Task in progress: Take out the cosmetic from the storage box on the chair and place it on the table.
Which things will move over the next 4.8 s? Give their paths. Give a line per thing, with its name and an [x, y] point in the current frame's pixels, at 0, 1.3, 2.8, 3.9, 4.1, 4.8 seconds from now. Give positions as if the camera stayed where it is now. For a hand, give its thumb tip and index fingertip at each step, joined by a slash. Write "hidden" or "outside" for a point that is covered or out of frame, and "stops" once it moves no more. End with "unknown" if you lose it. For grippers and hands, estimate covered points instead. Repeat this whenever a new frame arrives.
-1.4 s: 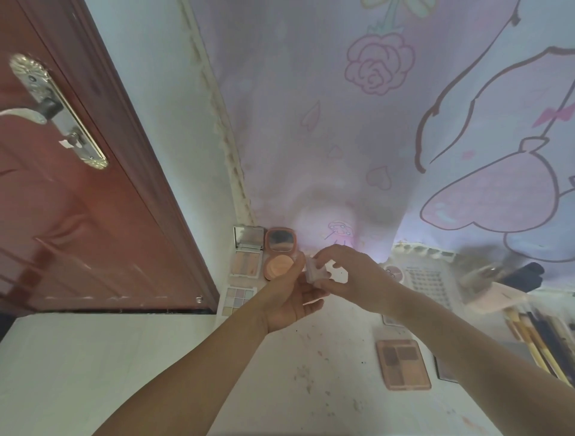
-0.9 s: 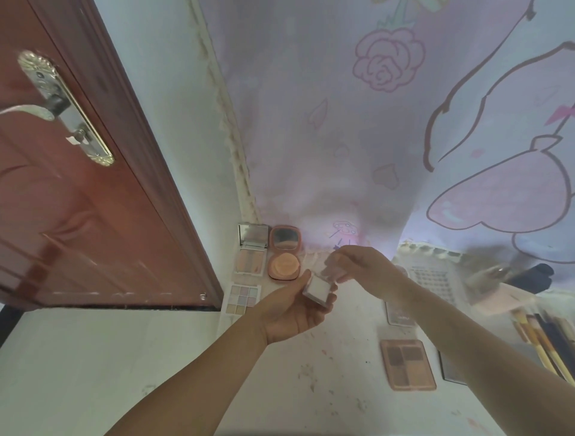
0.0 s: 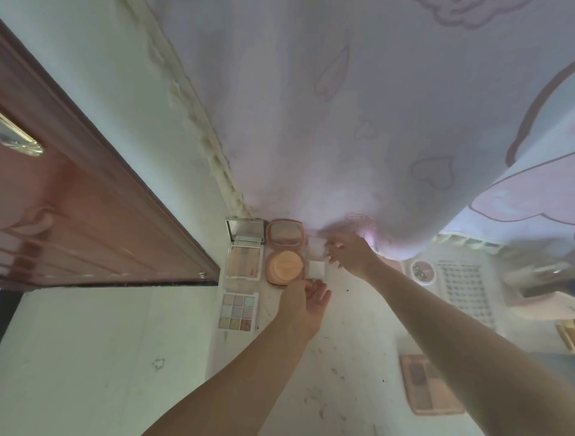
pink square blush compact: [393, 264] [367, 289] [341, 273] [338, 269] stops
round three-shade concealer pot: [422, 272] [422, 272] hidden [394, 302] [401, 310] [371, 290]
round clear lid with lettering: [422, 271] [422, 271] hidden [400, 302] [407, 311] [401, 282]
left hand: [315, 290]/[316, 281] [357, 277]/[385, 286] [342, 290]/[341, 286] [393, 282]/[403, 307] [402, 289]/[408, 312] [374, 294]/[373, 277]
right hand: [330, 248]/[322, 246] [366, 303]/[359, 276] [377, 250]/[372, 246] [396, 310]/[387, 284] [401, 295]/[392, 271] [391, 288]/[403, 261]

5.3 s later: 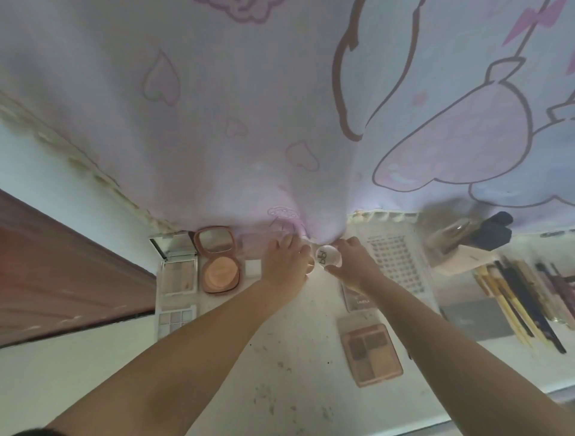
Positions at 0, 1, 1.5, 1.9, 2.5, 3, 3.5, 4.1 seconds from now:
pink four-pan contour palette: [371, 354] [350, 367] [268, 374] [246, 405] [176, 400] [178, 402] [172, 402] [172, 402]
small clear reddish eyeshadow quad: [357, 298] [357, 298] [357, 298] [357, 298] [357, 298] [357, 298] [355, 294] [306, 332]
left hand: [304, 269]/[304, 247] [341, 347]/[339, 333] [247, 346]/[298, 347] [225, 372]/[279, 372] [144, 407]/[168, 399] [149, 396]/[136, 370] [335, 316]/[333, 297] [294, 322]/[318, 320]
right hand: [326, 265]/[332, 245] [361, 396]/[342, 346] [271, 408]/[264, 356] [255, 335]/[253, 343] [198, 345]/[183, 356] [214, 342]/[214, 332] [358, 306]/[350, 279] [303, 350]/[299, 322]

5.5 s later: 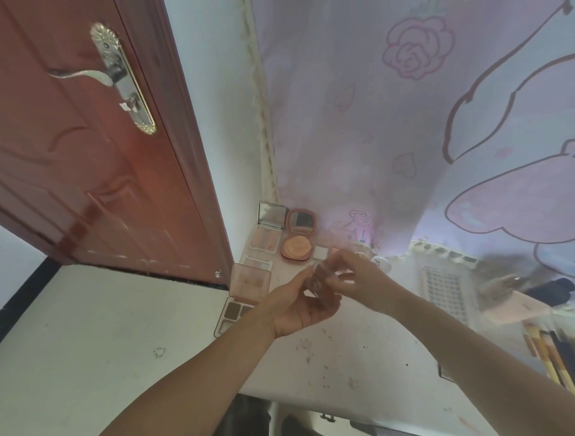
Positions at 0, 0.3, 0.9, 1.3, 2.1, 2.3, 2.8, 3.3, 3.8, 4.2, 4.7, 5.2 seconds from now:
small clear reddish eyeshadow quad: [318, 281] [326, 286] [289, 284] [284, 281] stops
black nine-pan eyeshadow palette: [447, 371] [447, 371] hidden hidden [459, 363] [457, 361] [378, 321] [305, 376] [284, 346] [276, 337] stops
left hand: [319, 269]/[337, 282] [320, 270]/[340, 285] [291, 297]/[288, 293] [293, 298]/[283, 295] [433, 352]/[441, 350] [441, 354]/[449, 355] [376, 305]/[394, 325] [301, 351]/[330, 367] [268, 337]/[288, 337] [258, 356]/[271, 363] [324, 357]/[328, 360] [441, 295]/[423, 282]
right hand: [325, 277]/[325, 268] [340, 266]/[339, 260] [311, 265]/[307, 266] [304, 264]/[303, 261] [451, 377]/[445, 345] [445, 371]/[440, 341] [369, 341]/[374, 313] [324, 330]/[320, 335] [305, 308]/[302, 308] [301, 301]/[296, 303] [379, 307]/[373, 300] [461, 306]/[461, 296]

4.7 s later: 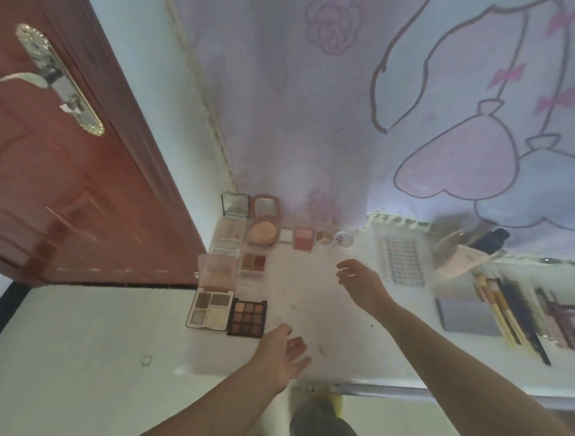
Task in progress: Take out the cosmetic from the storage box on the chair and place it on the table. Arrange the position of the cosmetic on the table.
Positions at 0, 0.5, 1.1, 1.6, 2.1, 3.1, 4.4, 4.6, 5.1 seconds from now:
false eyelash tray: [403, 261] [403, 255] [398, 263] [369, 289] [333, 292] [308, 281] stops
clear eyelash box lid: [403, 261] [402, 255] [392, 263] [349, 289] [276, 278] [257, 258] [258, 267] stops
silver rectangular powder compact: [468, 316] [468, 316] [468, 316] [468, 316] [468, 316] [468, 316] [438, 312] [413, 328] [378, 340]
left hand: [293, 329]/[297, 331] [398, 258]/[383, 250] [421, 269]/[382, 250] [364, 294]/[360, 274] [288, 273]/[285, 263] [269, 264]/[257, 242] [403, 285]/[437, 306] [394, 302]/[407, 299] [367, 319]/[364, 302]
right hand: [341, 276]/[335, 271] [417, 266]/[417, 258] [405, 254]/[386, 255] [373, 275]/[343, 277] [357, 291]/[342, 285] [346, 292]/[347, 282] [431, 328]/[418, 304] [413, 326]/[394, 317] [360, 328]/[364, 318]

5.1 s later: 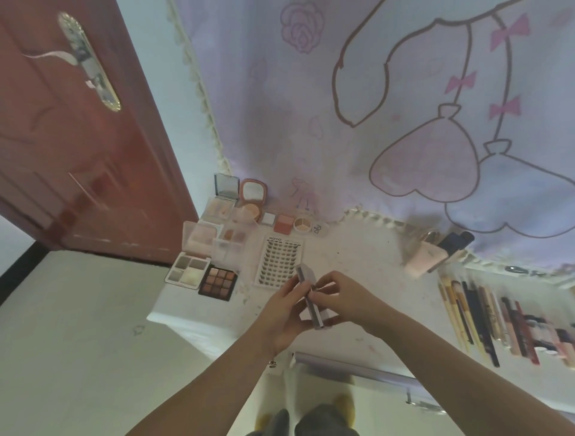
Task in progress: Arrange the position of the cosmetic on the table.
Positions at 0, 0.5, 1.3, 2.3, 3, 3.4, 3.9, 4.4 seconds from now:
silver rectangular powder compact: [310, 296] [298, 302] [265, 310] [290, 300] stops
peach cosmetic tube: [424, 259] [424, 259] [424, 259] [420, 258] [397, 258] [381, 274] [352, 253] [344, 233]
small peach tube cap: hidden hidden hidden hidden [415, 248] [415, 249] [405, 235] [364, 235]
left hand: [313, 285]/[317, 275] [283, 291]/[294, 285] [257, 328]/[256, 327] [411, 258]/[425, 267] [401, 259]/[390, 266] [391, 258]/[391, 271] [354, 243]/[355, 246] [342, 226]/[335, 226]
right hand: [305, 293]/[313, 287] [311, 287]/[302, 289] [271, 275]/[265, 278] [426, 249]/[424, 255] [403, 238]/[395, 253] [406, 238]/[391, 240] [399, 236]/[395, 231] [363, 234]/[366, 233]

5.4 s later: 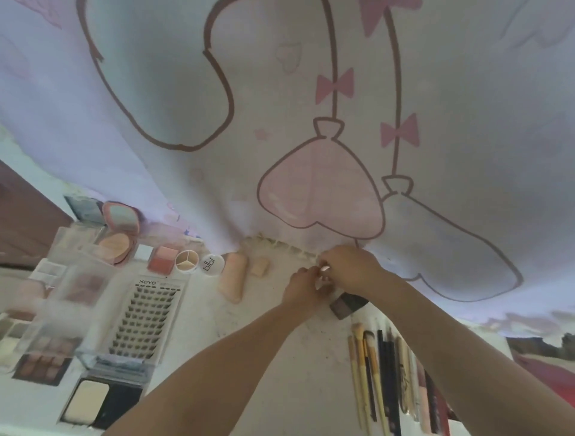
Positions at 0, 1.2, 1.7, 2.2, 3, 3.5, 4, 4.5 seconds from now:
white cosmetic bottle: [323, 279] [225, 323] [241, 306] [278, 244] [272, 255] stops
shiny silver bottle cap: [325, 268] [255, 307] [272, 289] [295, 280] [287, 269] stops
dark foundation bottle: [344, 306] [344, 306] [344, 306] [344, 306] [346, 305] [322, 307] [252, 320] [268, 286]
black square bottle cap: [358, 298] [358, 298] [358, 298] [358, 298] [347, 295] [340, 292] [289, 328] [307, 304]
left hand: [329, 281]/[321, 272] [237, 304]/[246, 316] [250, 288]/[255, 296] [280, 251]/[272, 243] [320, 304]/[320, 280] [329, 319]/[322, 308] [257, 341]/[252, 323] [278, 296]/[268, 285]
right hand: [327, 269]/[323, 268] [262, 313]/[246, 303] [272, 291]/[268, 282] [298, 272]/[302, 273] [352, 265]/[346, 263] [331, 288]/[330, 280] [278, 318]/[298, 331] [305, 299]/[313, 297]

